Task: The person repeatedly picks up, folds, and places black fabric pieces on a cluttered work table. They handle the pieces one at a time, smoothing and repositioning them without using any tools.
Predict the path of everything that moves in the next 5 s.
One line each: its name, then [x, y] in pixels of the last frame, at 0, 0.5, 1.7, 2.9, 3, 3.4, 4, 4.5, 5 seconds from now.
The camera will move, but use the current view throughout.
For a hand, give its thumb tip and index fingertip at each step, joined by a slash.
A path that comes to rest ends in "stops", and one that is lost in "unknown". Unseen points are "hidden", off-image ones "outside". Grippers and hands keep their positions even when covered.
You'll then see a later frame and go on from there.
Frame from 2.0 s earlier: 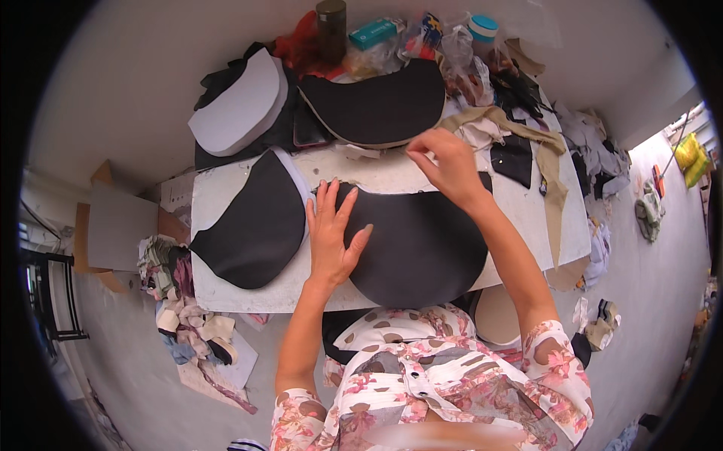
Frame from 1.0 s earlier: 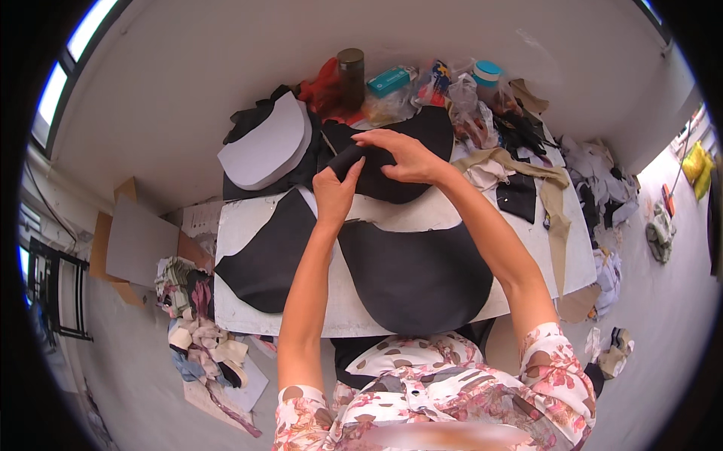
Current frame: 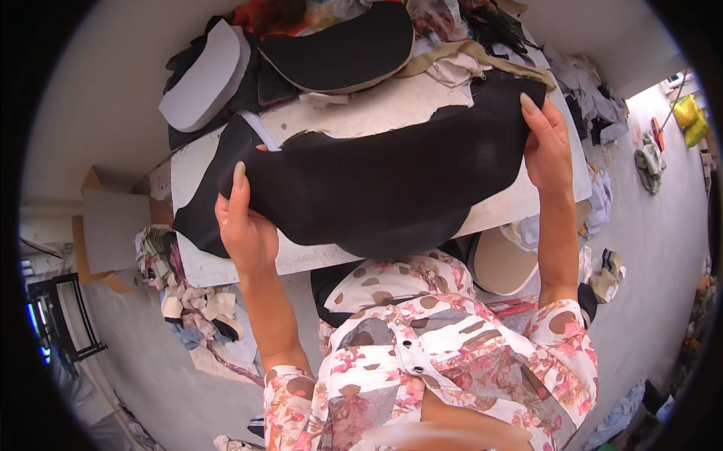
opaque black curved fabric piece: [390, 184] [387, 194] [371, 189] stops
sheer black curved fabric piece: [215, 197] [215, 197] [215, 197] [215, 197] [215, 197] [215, 197] [218, 201] [222, 202] [232, 90]
left hand: [233, 181]/[248, 151] [288, 161]/[298, 154] [331, 162]/[315, 135] [355, 181]/[328, 141] [320, 184]/[297, 156] [194, 260]/[193, 249] [200, 235]/[190, 230] [206, 229]/[191, 226] [211, 229]/[195, 224]
right hand: [524, 97]/[506, 90] [486, 119]/[474, 128] [434, 169]/[429, 131] [412, 160]/[410, 122] [358, 154]/[351, 137] [225, 222]/[226, 211] [226, 219]/[227, 213] [227, 211]/[229, 209] [262, 48]/[252, 57]

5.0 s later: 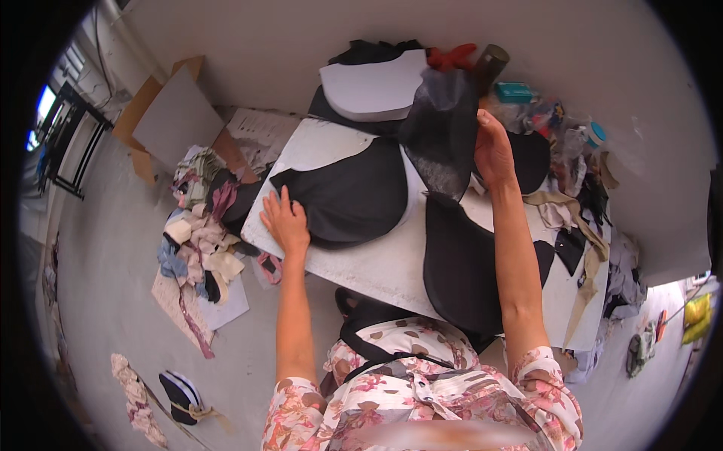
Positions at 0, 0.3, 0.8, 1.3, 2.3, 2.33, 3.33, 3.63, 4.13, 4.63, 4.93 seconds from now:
sheer black curved fabric piece: [441, 130] [440, 188] [408, 231] [462, 323] [464, 275] stops
opaque black curved fabric piece: [526, 158] [526, 158] [526, 158] [526, 158] [526, 158] [526, 158] [526, 158] [499, 151] [487, 169] [504, 169] [541, 199]
left hand: [293, 204]/[281, 188] [313, 175]/[347, 165] [388, 207]/[390, 196] [390, 257]/[387, 257] [423, 215]/[415, 214] [423, 215]/[415, 212] [442, 219]/[432, 185] [428, 176]/[429, 169] [452, 145]/[446, 148] [451, 127]/[448, 119] [438, 136]/[449, 134]
right hand: [476, 119]/[464, 117] [453, 195]/[454, 187] [438, 224]/[428, 183] [554, 331]/[564, 317] [535, 260]/[551, 246] [535, 261]/[552, 246] [501, 200]/[509, 195] [469, 151]/[473, 150] [478, 170]/[479, 155] [553, 181]/[553, 169] [596, 205]/[588, 194]

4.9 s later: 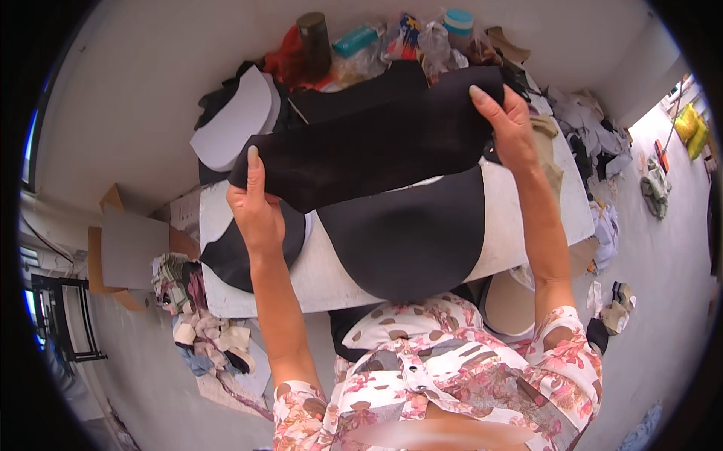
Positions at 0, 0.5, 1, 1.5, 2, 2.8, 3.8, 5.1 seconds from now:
opaque black curved fabric piece: [371, 147] [404, 251] [404, 241] stops
sheer black curved fabric piece: [239, 254] [239, 254] [239, 254] [239, 254] [239, 254] [239, 254] [255, 240] [259, 183]
left hand: [252, 161]/[265, 148] [287, 237]/[297, 218] [330, 203]/[327, 208] [327, 205]/[305, 196] [386, 234]/[367, 194] [222, 295]/[222, 288] [233, 269]/[237, 273] [216, 258]/[237, 235]
right hand: [474, 94]/[459, 88] [511, 189]/[496, 182] [472, 183]/[473, 178] [470, 183]/[486, 161] [432, 224]/[435, 183] [249, 270]/[251, 259] [250, 255]/[254, 247] [303, 185]/[300, 179]

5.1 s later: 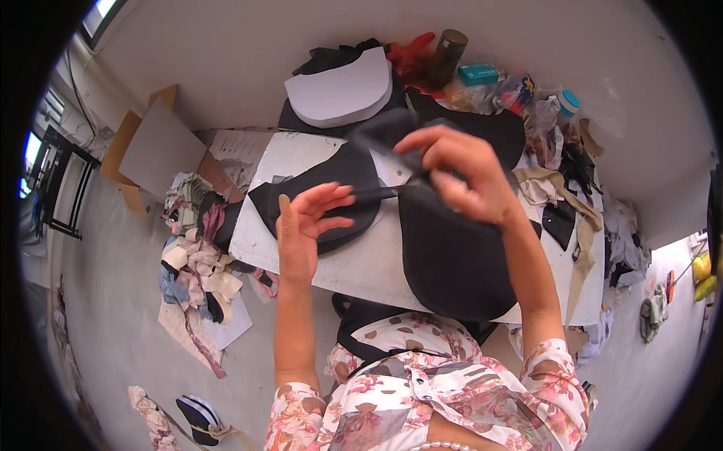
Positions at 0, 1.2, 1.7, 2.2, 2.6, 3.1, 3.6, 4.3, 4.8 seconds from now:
sheer black curved fabric piece: [395, 152] [390, 248] [393, 257] [407, 259] [455, 314] [459, 270] stops
left hand: [300, 198]/[326, 188] [331, 230]/[329, 175] [366, 259]/[365, 230] [339, 242]/[333, 236] [359, 249]/[349, 243] [406, 213]/[403, 214] [406, 201]/[394, 199] [441, 258]/[444, 217] [407, 197]/[402, 181]
right hand: [436, 176]/[436, 169] [413, 227]/[393, 208] [420, 235]/[389, 215] [471, 258]/[467, 235] [553, 318]/[561, 298] [528, 257]/[535, 240] [522, 247]/[536, 224] [485, 263]/[498, 228] [439, 141]/[444, 138]

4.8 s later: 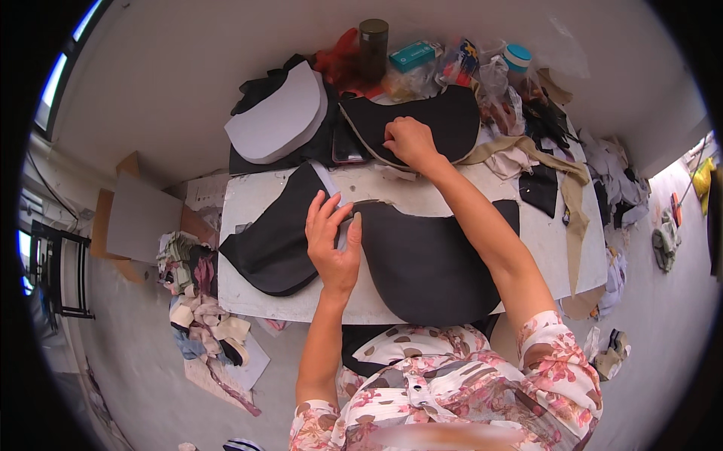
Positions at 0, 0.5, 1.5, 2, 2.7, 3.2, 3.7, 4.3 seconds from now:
opaque black curved fabric piece: [412, 126] [396, 161] [443, 203] [449, 282] [434, 270] [429, 271] [436, 268] [437, 265]
left hand: [357, 219]/[347, 204] [356, 137]/[366, 147] [300, 185]/[309, 169] [322, 255]/[330, 234] [364, 221]/[354, 236] [363, 221]/[354, 225] [365, 220]/[356, 223] [418, 256]/[403, 215]
right hand: [384, 143]/[389, 138] [394, 169]/[388, 162] [554, 150]/[538, 137] [561, 228]/[548, 217] [507, 212]/[512, 211] [487, 249]/[496, 236] [452, 325]/[453, 318] [455, 272]/[462, 226]

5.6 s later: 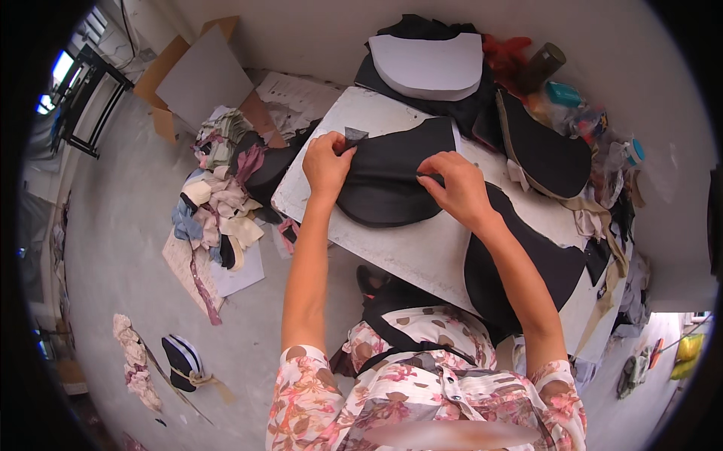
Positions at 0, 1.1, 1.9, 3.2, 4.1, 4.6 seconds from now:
sheer black curved fabric piece: [395, 177] [513, 225] [524, 303] [508, 270] stops
left hand: [354, 151]/[343, 147] [377, 167]/[375, 160] [473, 221]/[476, 219] [494, 265]/[509, 225] [496, 139]/[496, 149] [528, 139]/[532, 128]
right hand: [422, 180]/[422, 166] [566, 250]/[580, 243] [584, 299]/[586, 298] [524, 278]/[548, 249] [523, 159]/[521, 158] [537, 161]/[530, 139]

